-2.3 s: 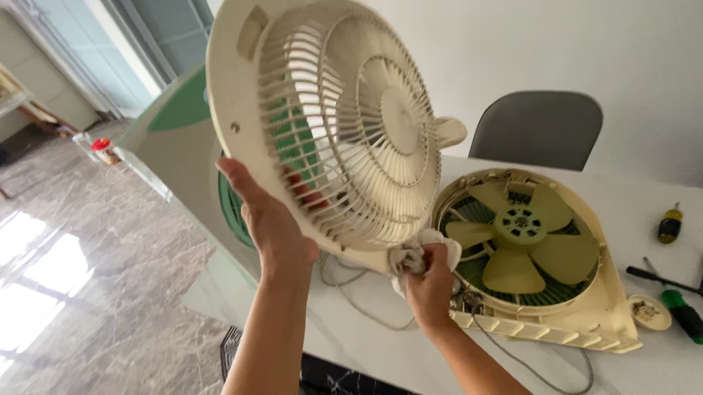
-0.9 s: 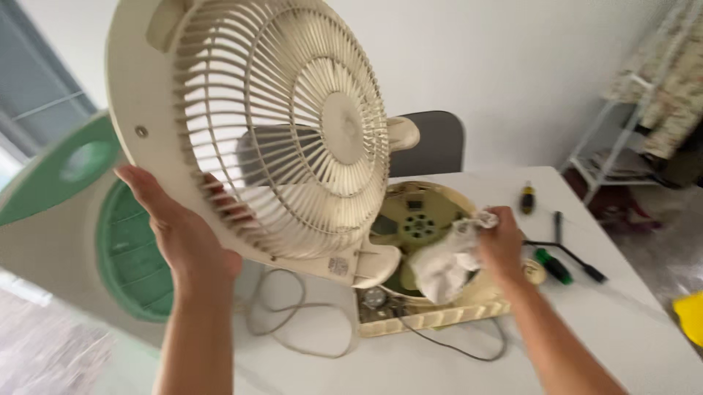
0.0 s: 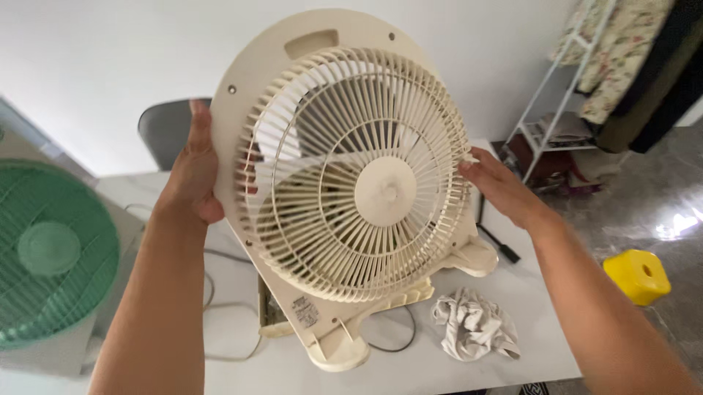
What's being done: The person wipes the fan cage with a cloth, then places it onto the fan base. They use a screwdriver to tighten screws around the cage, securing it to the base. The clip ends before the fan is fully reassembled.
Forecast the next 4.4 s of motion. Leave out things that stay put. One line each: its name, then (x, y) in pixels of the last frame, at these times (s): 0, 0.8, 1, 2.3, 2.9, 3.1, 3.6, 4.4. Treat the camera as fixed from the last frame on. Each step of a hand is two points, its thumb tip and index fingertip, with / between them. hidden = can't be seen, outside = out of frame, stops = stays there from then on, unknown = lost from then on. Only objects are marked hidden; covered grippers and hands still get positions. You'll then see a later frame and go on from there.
cream fan cage: (351, 189) (329, 228) (332, 231) (342, 237) (337, 233) (338, 232) (338, 234) (334, 236)
left hand: (193, 100)/(258, 108) (241, 161)/(246, 171) (253, 175)/(253, 184) (255, 232)/(267, 240) (254, 229)/(254, 236) (254, 227)/(254, 234) (255, 230)/(257, 235) (252, 233)/(253, 238)
right hand: (465, 166)/(466, 151) (403, 199)/(413, 212) (398, 205)/(413, 219) (395, 207)/(419, 223) (392, 206)/(416, 224) stops

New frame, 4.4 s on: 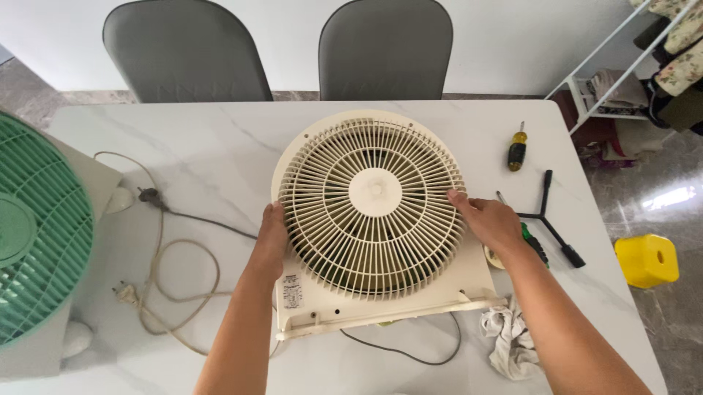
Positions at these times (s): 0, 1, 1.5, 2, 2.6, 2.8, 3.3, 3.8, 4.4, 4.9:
cream fan cage: (375, 217) (377, 217) (377, 218) (376, 215) (375, 210) (376, 210) (374, 212) (372, 212) (372, 211) (380, 237)
left hand: (277, 206)/(273, 207) (277, 204)/(272, 204) (280, 231)/(282, 217) (288, 288)/(300, 281) (286, 289)/(298, 290) (288, 289)/(297, 288) (284, 290)/(296, 292) (283, 290)/(292, 290) (280, 289)/(282, 286) (319, 279)/(311, 262)
right hand: (451, 194)/(465, 211) (453, 196)/(471, 213) (479, 226)/(473, 232) (482, 256)/(471, 268) (482, 259)/(465, 262) (482, 260)/(465, 262) (482, 263)/(465, 264) (483, 258)/(465, 263) (479, 262)/(462, 262) (468, 259)/(478, 238)

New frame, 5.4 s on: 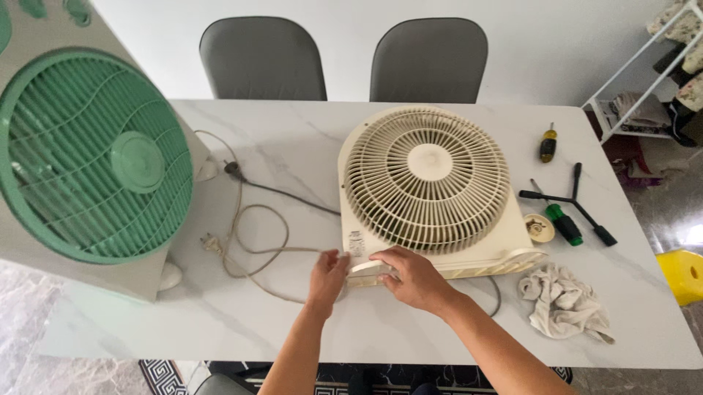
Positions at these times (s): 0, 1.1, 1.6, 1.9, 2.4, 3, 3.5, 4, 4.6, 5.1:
cream fan cage: (428, 187) (431, 186) (428, 196) (424, 205) (417, 203) (419, 200) (425, 203) (428, 190) (427, 188) (419, 194)
left hand: (346, 254)/(343, 252) (366, 256)/(365, 272) (356, 176)/(353, 182) (354, 153)/(345, 161) (367, 149)/(362, 170) (365, 149)/(361, 169) (349, 165)/(349, 185) (343, 205)/(355, 214) (347, 212)/(355, 216) (411, 177)/(407, 157)
right hand: (382, 282)/(374, 262) (387, 274)/(383, 264) (465, 156)/(463, 154) (466, 137)/(469, 140) (445, 140)/(447, 157) (448, 143)/(446, 160) (456, 139)/(462, 137) (365, 187)/(358, 178) (358, 194)/(352, 181) (508, 182)/(506, 181)

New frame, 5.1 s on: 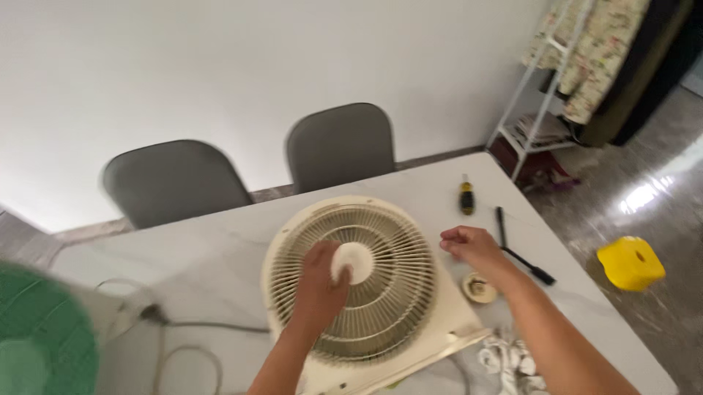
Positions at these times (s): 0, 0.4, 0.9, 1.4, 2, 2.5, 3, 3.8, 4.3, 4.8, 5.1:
cream fan cage: (357, 287) (341, 274) (350, 271) (350, 265) stops
left hand: (345, 272)/(336, 249) (428, 269)/(415, 234) (428, 265)/(415, 231) (432, 258)/(419, 229) (428, 259)/(420, 232) (427, 260)/(419, 232) (429, 256)/(421, 232) (428, 258)/(420, 235) (427, 263)/(409, 233) stops
right hand: (443, 243)/(441, 239) (420, 259)/(415, 262) (420, 254)/(412, 263) (462, 254)/(461, 256) (479, 275)/(478, 272) (484, 272)/(484, 268) (477, 274)/(470, 270) (455, 270)/(459, 273) (451, 261)/(454, 257) (422, 241)/(421, 238) (423, 239)/(419, 237)

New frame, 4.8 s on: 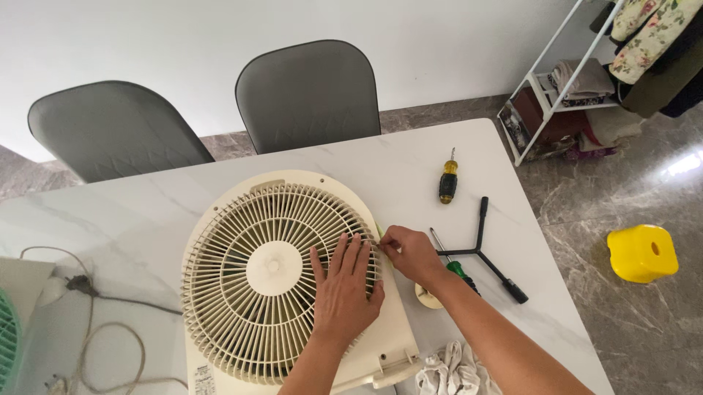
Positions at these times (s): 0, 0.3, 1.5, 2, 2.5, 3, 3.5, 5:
green and black screwdriver: (458, 272) (458, 272) (465, 282) (473, 281) (501, 263) (553, 280) (598, 241) (412, 234)
left hand: (376, 282)/(363, 244) (376, 281)/(363, 243) (374, 279)/(358, 242) (413, 267)/(406, 239) (411, 250)/(413, 249) (411, 250)/(415, 252) (413, 252)/(416, 250) (377, 262)/(354, 225)
right hand: (384, 248)/(385, 244) (384, 247)/(380, 245) (455, 286)/(463, 269) (458, 290)/(464, 268) (456, 288)/(463, 265) (515, 306)/(511, 285) (522, 261)/(537, 243) (393, 233)/(391, 208)

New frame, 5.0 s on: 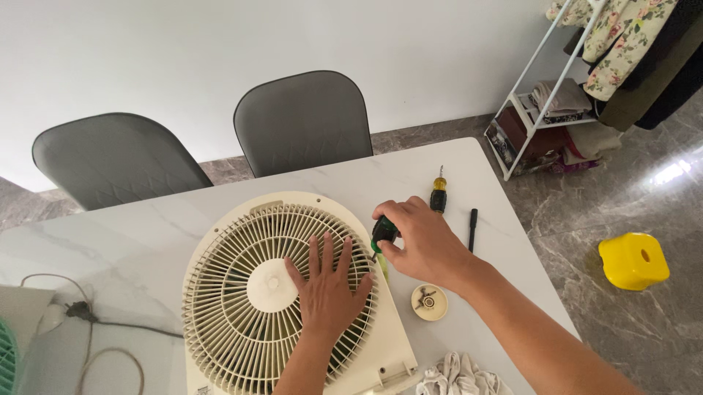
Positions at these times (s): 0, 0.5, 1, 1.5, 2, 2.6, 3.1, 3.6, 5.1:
right hand: (382, 245)/(379, 221) (380, 247)/(373, 224) (370, 244)/(387, 225) (355, 243)/(373, 222) (359, 227)/(379, 220) (367, 237)/(364, 215) (362, 237)/(360, 215) (361, 238)/(364, 218) (357, 239)/(373, 221)

